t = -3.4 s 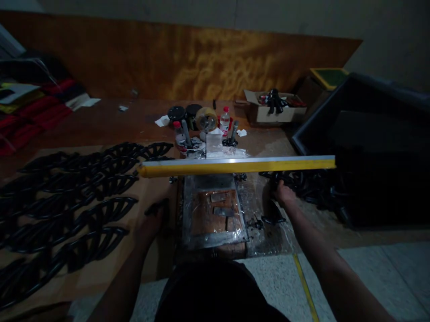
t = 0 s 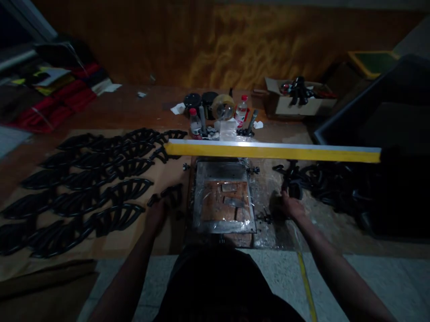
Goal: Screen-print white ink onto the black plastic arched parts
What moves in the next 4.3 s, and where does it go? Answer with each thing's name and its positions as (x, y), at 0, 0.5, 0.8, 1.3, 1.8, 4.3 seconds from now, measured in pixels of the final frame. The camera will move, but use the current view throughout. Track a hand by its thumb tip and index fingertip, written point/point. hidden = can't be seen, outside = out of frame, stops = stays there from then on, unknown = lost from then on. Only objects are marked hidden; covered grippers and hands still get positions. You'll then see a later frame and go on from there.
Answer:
aluminium screen-printing frame: (262, 150) (262, 150) (264, 155) (234, 197) (234, 196) (241, 194)
wooden-handled squeegee: (228, 131) (228, 131) (228, 131) (227, 169) (227, 193) (226, 158)
black plastic arched part: (287, 189) (226, 194) (225, 194) hidden hidden (156, 205)
right hand: (280, 203)/(281, 196) (234, 194)/(229, 192) (235, 200)/(228, 195) (232, 172)/(230, 161) (236, 198)/(230, 198) unknown

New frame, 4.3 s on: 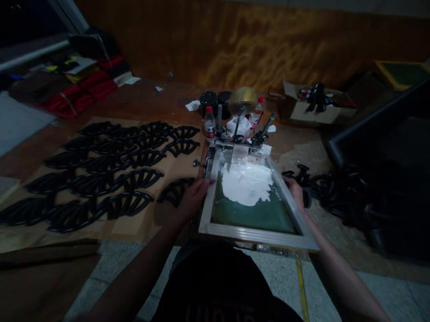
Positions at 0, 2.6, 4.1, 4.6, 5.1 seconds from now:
aluminium screen-printing frame: (250, 195) (270, 156) stops
bunch of black arched parts: hidden hidden (172, 180) (168, 163) (169, 160)
black plastic arched part: hidden (294, 181) (232, 193) stops
left hand: (208, 180)/(214, 180) (178, 206)/(173, 202) (188, 190)/(179, 184) (176, 179)/(171, 167) (177, 173)/(174, 165)

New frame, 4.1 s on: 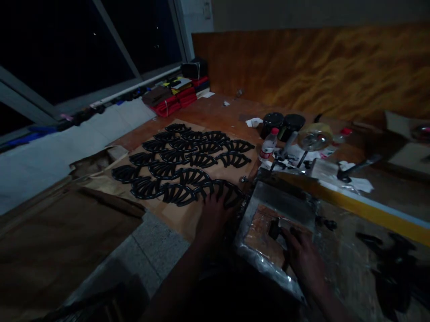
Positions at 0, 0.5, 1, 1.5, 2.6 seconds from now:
aluminium screen-printing frame: (349, 201) (349, 201) (349, 201) (349, 201) (317, 240)
bunch of black arched parts: (220, 191) (222, 174) (221, 171) (227, 174) (235, 182)
left hand: (232, 206)/(224, 196) (224, 191)/(223, 178) (224, 184)/(223, 175) (232, 188)/(230, 181) (261, 191)/(270, 198)
right hand: (291, 245)/(282, 229) (289, 248)/(283, 233) (290, 249)/(284, 235) (289, 248)/(285, 236) (370, 236)/(356, 225)

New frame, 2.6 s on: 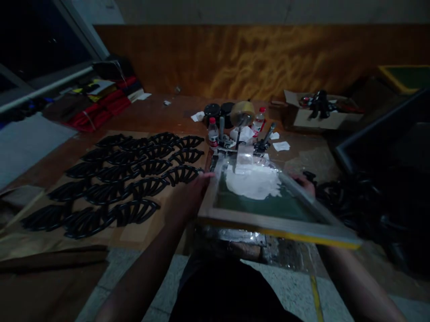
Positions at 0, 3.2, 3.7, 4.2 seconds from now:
aluminium screen-printing frame: (261, 195) (278, 160) (250, 205) (265, 188)
left hand: (204, 174)/(215, 178) (200, 183)/(201, 187) (211, 194)/(215, 192) (208, 173)/(219, 174)
right hand: (286, 177)/(280, 174) (243, 210)/(234, 202) (285, 178)/(281, 175) (236, 215)/(235, 204)

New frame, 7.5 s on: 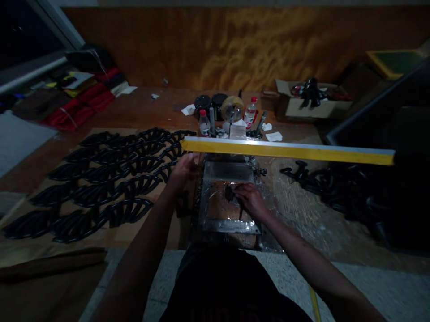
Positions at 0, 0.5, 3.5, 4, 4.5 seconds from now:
aluminium screen-printing frame: (272, 149) (243, 198) (222, 172) (222, 172) (249, 190)
black plastic arched part: (232, 193) hidden hidden hidden (160, 209)
black plastic arched part: hidden hidden (279, 200) (230, 196) hidden
right hand: (238, 194)/(232, 192) (268, 174)/(268, 172) (284, 189)/(280, 185) (242, 202)/(232, 195) unknown

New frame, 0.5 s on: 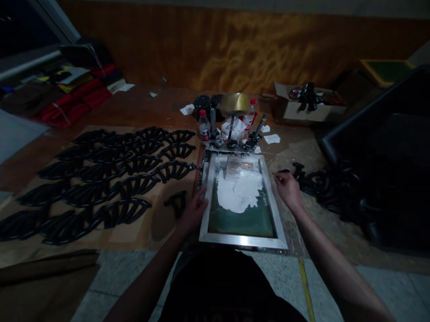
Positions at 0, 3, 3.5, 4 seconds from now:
aluminium screen-printing frame: (241, 199) (220, 173) (220, 173) (247, 191)
black plastic arched part: hidden (277, 201) (229, 196) hidden
right hand: (267, 175)/(267, 173) (282, 190)/(277, 187) (241, 203)/(231, 196) unknown

